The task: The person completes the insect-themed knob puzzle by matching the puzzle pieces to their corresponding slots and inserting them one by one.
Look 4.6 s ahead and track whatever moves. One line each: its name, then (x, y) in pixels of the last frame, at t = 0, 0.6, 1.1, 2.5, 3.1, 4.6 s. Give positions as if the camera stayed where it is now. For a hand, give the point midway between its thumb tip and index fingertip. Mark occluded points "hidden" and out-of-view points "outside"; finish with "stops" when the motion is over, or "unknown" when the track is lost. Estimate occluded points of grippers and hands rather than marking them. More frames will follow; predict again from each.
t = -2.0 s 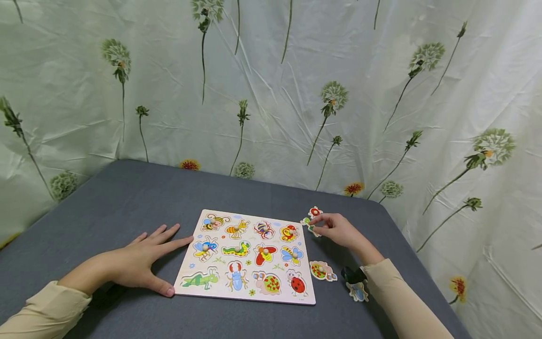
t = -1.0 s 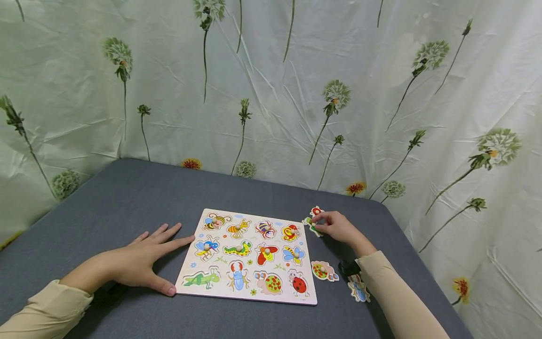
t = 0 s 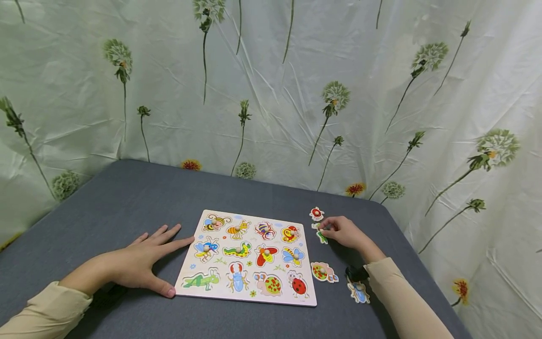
green grasshopper puzzle piece: (321, 233) (325, 235) (328, 238) (327, 236) (316, 233) (281, 241)
right hand: (318, 233) (323, 236) (327, 239) (327, 237) (315, 234) (281, 245)

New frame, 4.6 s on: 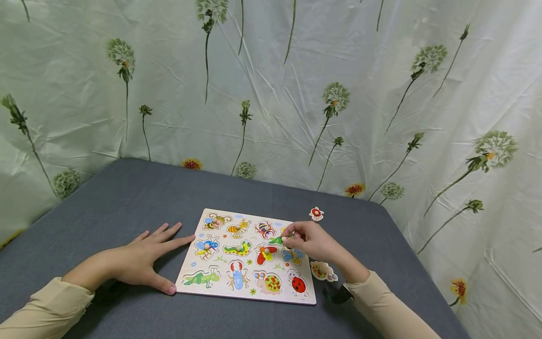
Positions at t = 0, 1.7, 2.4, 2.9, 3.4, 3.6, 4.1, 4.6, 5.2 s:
green grasshopper puzzle piece: (281, 240) (245, 254) (226, 264) (210, 273) (203, 277) stops
right hand: (281, 243) (244, 256) (225, 266) (211, 276) (202, 279) (201, 279) (198, 281) (198, 282) (203, 272)

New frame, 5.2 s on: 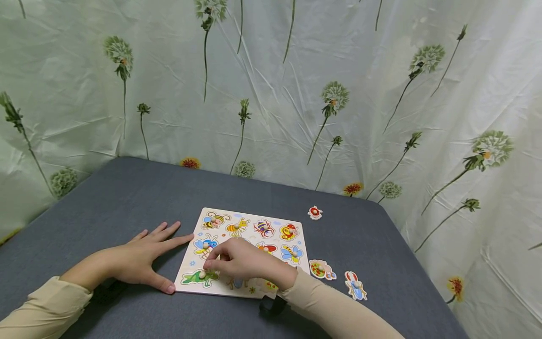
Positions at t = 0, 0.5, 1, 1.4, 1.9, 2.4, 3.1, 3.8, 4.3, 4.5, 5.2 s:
right hand: (202, 271) (219, 265) (256, 258) (290, 256) (317, 259) (336, 265) (350, 276) (355, 286) stops

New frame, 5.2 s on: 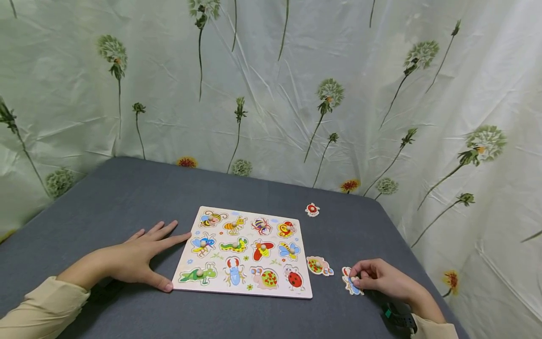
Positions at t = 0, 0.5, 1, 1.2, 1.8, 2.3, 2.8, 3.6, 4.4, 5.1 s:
blue stag beetle puzzle piece: (352, 282) (352, 281) (352, 281) (352, 281) (351, 273) (339, 265) (327, 259) (301, 256) (277, 259) (253, 265)
right hand: (352, 284) (351, 283) (351, 284) (351, 283) (350, 276) (338, 268) (327, 261) (301, 258) (274, 263) (251, 267)

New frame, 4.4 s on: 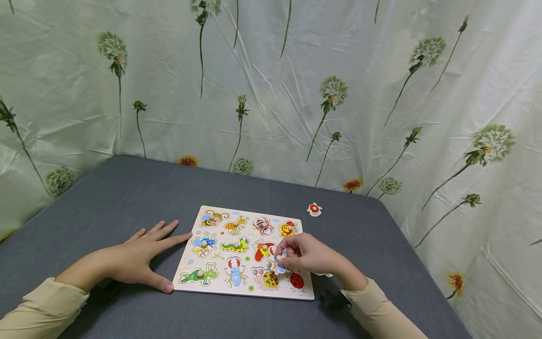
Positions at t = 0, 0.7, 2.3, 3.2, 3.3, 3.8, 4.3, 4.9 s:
blue stag beetle puzzle piece: (279, 260) (254, 266) (236, 274) stops
right hand: (276, 264) (252, 268) (231, 277) (237, 274) (240, 271) (263, 265) (291, 264) (314, 268)

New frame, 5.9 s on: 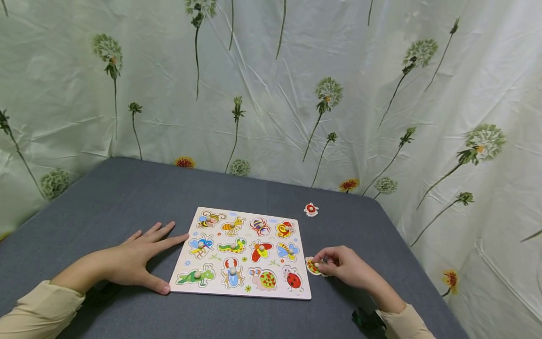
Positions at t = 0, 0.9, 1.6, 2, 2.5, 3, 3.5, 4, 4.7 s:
spotted snail puzzle piece: (318, 266) (325, 265) (325, 265) (326, 265) (324, 263) (324, 263) (322, 260) (313, 258) (288, 267)
right hand: (312, 267) (322, 264) (322, 265) (322, 264) (324, 265) (324, 264) (323, 261) (313, 260) (288, 269)

